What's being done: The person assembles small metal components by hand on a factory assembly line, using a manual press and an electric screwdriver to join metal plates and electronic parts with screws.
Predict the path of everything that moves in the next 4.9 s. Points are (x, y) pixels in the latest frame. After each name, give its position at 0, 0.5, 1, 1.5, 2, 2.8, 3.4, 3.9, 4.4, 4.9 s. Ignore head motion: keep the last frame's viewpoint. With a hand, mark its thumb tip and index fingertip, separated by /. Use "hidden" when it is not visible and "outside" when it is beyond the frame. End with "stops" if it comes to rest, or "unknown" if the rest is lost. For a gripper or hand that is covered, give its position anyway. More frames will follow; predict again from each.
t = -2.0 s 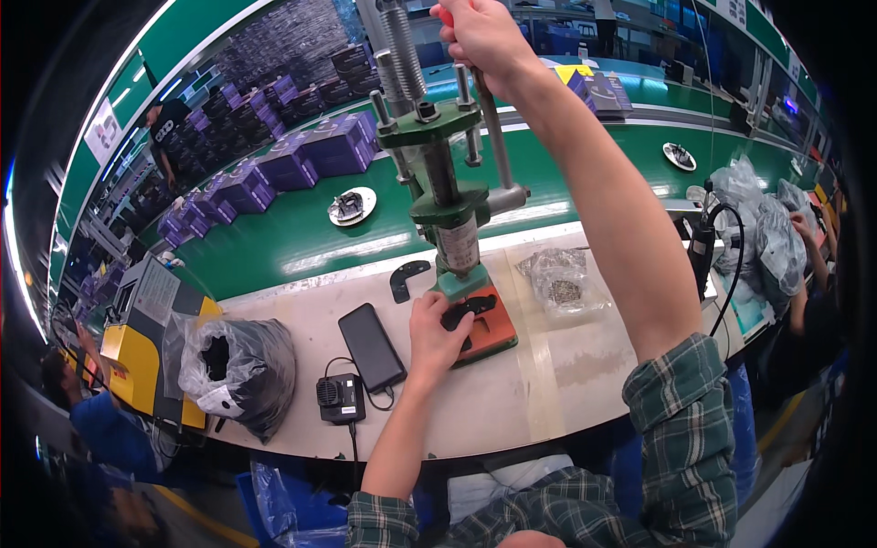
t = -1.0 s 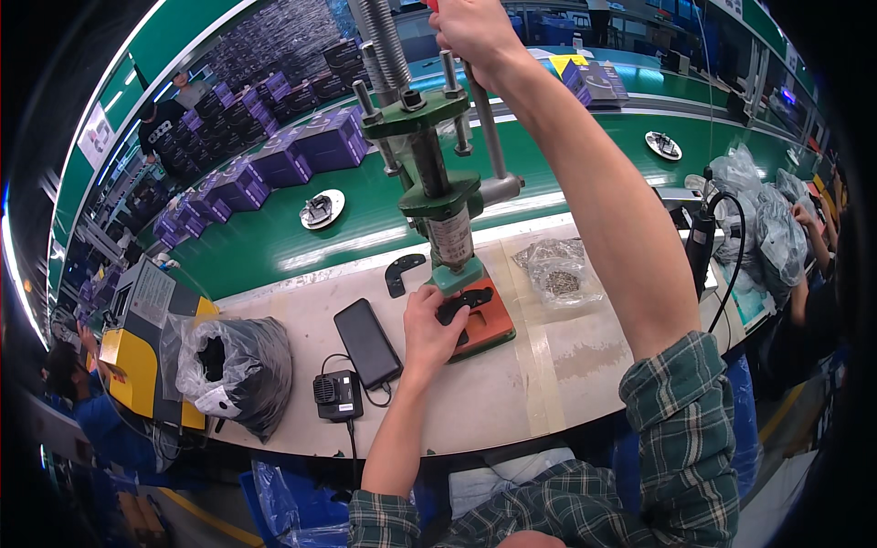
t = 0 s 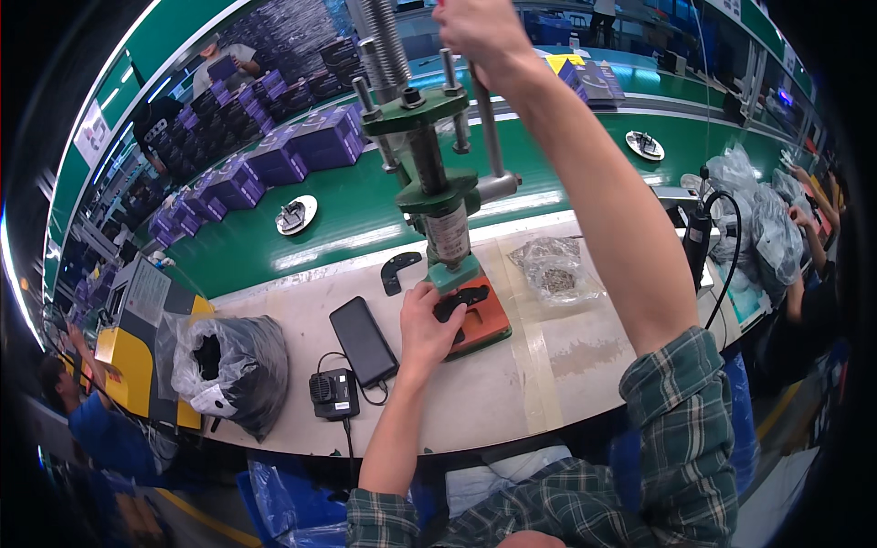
press lever with red knob: (484, 99) (547, 265) (528, 264) (490, 84) (475, 93) stops
curved black metal plate: (459, 297) (462, 296) (451, 305) (452, 297) (507, 338) (565, 359) (565, 359) (565, 359) (565, 359) (554, 357)
black electric screwdriver: (697, 241) (697, 241) (697, 241) (697, 241) (697, 241) (750, 238) (736, 220) (740, 277) (673, 281) (604, 274)
left hand: (463, 307)/(453, 293) (468, 303)/(458, 289) (452, 314)/(435, 298) (459, 312)/(426, 310) (505, 353)/(482, 352) outside outside outside outside (564, 378)/(541, 345)
right hand: outside (549, 355)/(559, 360) (535, 345)/(534, 347) outside (659, 296)/(677, 278) (753, 210)/(752, 204) (735, 201)/(730, 199) (751, 294)/(717, 237) (688, 264)/(656, 239) (574, 273)/(577, 262)

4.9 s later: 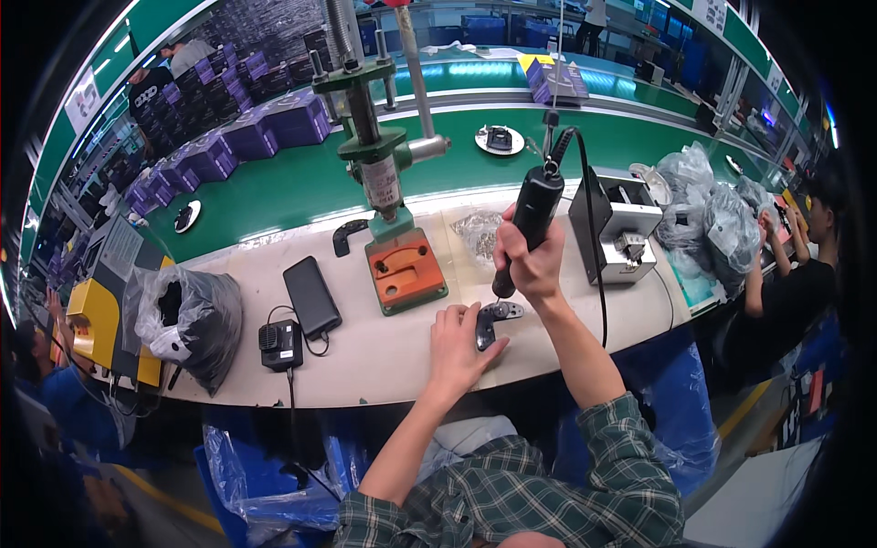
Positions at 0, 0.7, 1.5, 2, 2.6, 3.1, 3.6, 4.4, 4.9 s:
black electric screwdriver: (529, 226) (519, 225) (520, 250) (600, 234) (680, 187) (615, 239) (585, 219) stops
left hand: (501, 337)/(479, 304) (502, 340)/(481, 307) (505, 340)/(482, 307) (502, 341)/(481, 311) (447, 353)/(440, 339) (448, 350)/(439, 333) (294, 386)/(283, 375) (290, 454)/(289, 454) (298, 455)/(295, 452)
right hand: (500, 224)/(505, 217) (489, 224)/(498, 219) (483, 270)/(494, 255) (599, 228)/(585, 210) (666, 168)/(669, 173) (594, 235)/(600, 225) (558, 277)/(574, 251) (627, 399)/(631, 394) (430, 511)/(397, 489)

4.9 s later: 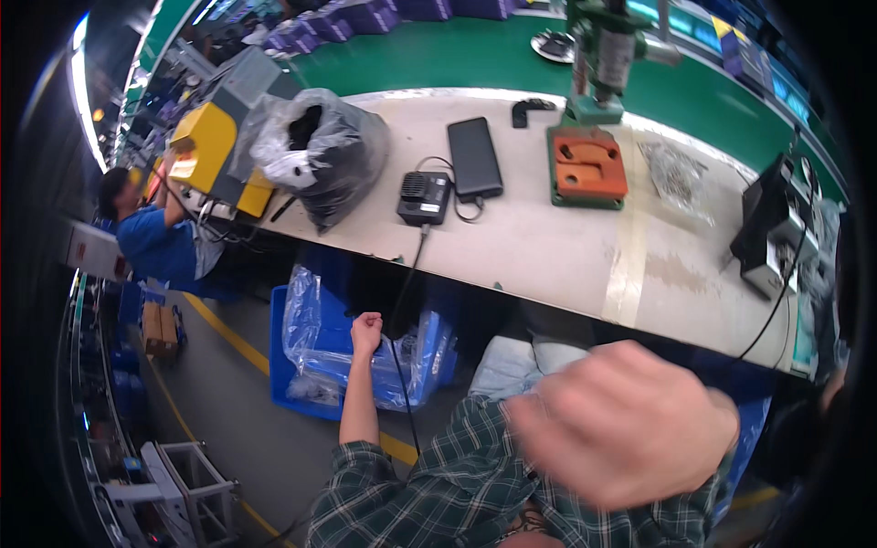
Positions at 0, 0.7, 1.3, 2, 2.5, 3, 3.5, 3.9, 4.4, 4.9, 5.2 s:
curved black metal plate: hidden hidden hidden (570, 234) (606, 177) (585, 156) stops
left hand: (379, 318)/(378, 313) (393, 356)/(387, 353) (376, 326)/(373, 321) (564, 247)/(566, 234) (606, 199)/(602, 179) (535, 192)/(542, 168) (718, 427)/(721, 429) (513, 246)/(524, 246) (524, 251)/(536, 247) (522, 252)/(533, 249) (534, 250)/(532, 238)
right hand: (557, 454)/(543, 417) (540, 337)/(533, 298) (636, 392)/(642, 336) (601, 230)/(602, 205) (644, 228)/(655, 195) (607, 186)/(604, 155) (676, 202)/(673, 192) unknown

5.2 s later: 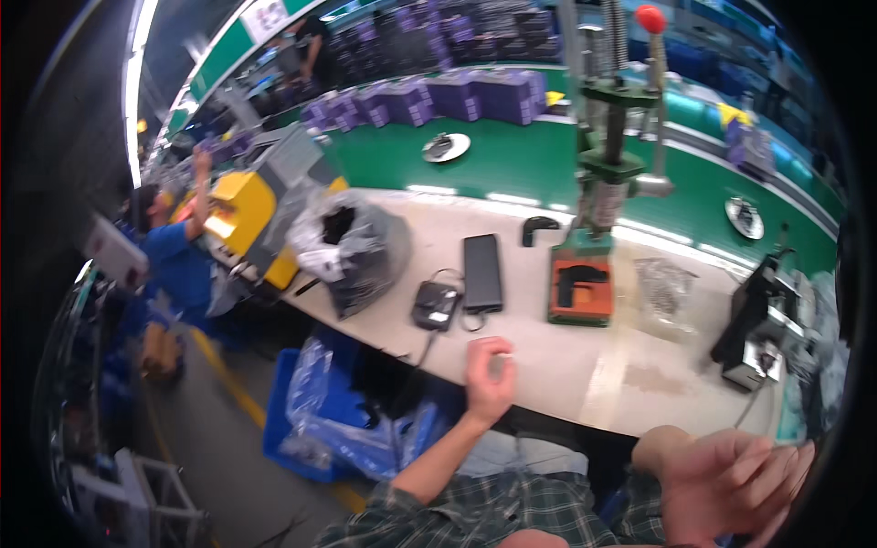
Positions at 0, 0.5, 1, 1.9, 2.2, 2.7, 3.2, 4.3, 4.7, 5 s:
left hand: (508, 360)/(506, 351) (317, 380)/(314, 378) (382, 414)/(380, 410) (323, 234)/(323, 228) (342, 238)/(333, 233) (324, 252)/(325, 244) (313, 229)/(314, 225) (558, 264)/(553, 267) (558, 261)/(554, 257) (561, 258)/(553, 257)
right hand: (739, 427)/(723, 416) (655, 310)/(656, 312) (666, 284)/(675, 283) (653, 291)/(656, 291) (649, 297)/(654, 301) (649, 293)/(653, 294) (649, 295)/(652, 295) (631, 294)/(634, 292) unknown

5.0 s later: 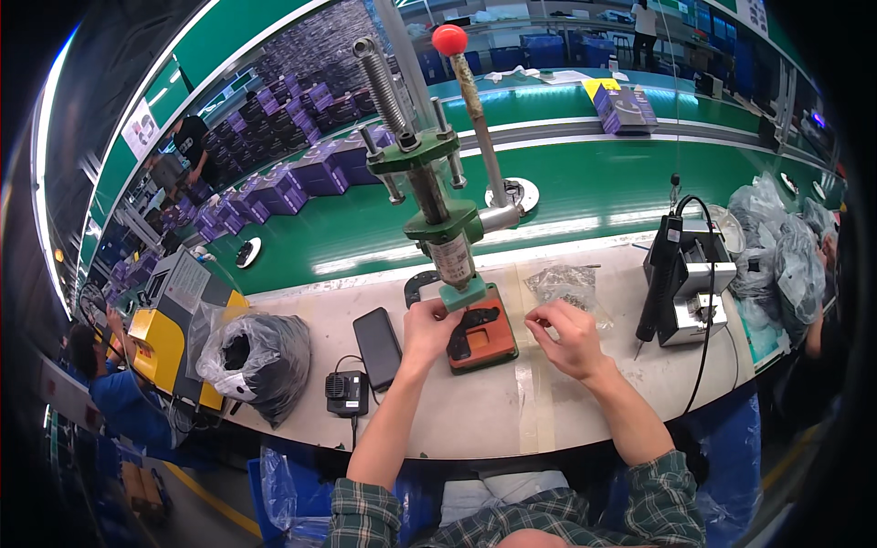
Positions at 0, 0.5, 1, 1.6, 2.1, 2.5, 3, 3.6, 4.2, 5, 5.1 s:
press lever with red knob: (478, 123) (478, 123) (478, 123) (478, 123) (478, 123) (478, 123) (496, 121) stops
left hand: (461, 306)/(455, 306) (476, 326)/(469, 310) stops
right hand: (533, 322)/(536, 320) (492, 312)/(491, 304) (481, 311)/(477, 302) (481, 306)/(477, 295) (483, 313)/(480, 302) (488, 315)/(485, 305) (446, 42)/(466, 34) (446, 18)/(431, 35) (443, 21)/(434, 36) (436, 24)/(439, 41) (434, 23)/(438, 39)

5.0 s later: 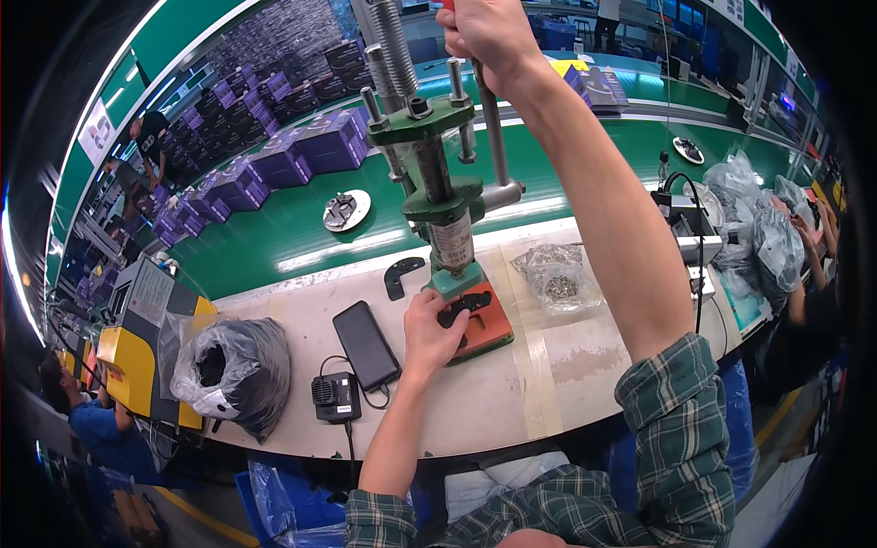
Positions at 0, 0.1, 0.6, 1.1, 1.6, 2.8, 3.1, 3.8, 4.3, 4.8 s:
press lever with red knob: (488, 99) (487, 97) (505, 99) (548, 277) (531, 277) (486, 95) stops
curved black metal plate: (462, 304) (462, 304) (464, 304) (466, 304) (457, 310) (460, 348) (568, 357) stops
black electric screwdriver: (662, 205) (662, 205) (662, 205) (662, 205) (662, 205) (662, 205) (672, 233) (764, 296) (762, 239) (767, 244)
right hand: outside/(435, 7) outside/(434, 6) outside/(463, 1) (557, 377)/(573, 377) (535, 364)/(541, 362) (658, 253)/(685, 233) (629, 236)/(665, 215) (723, 274)/(733, 252) (720, 201)/(727, 205) (721, 213)/(729, 209)

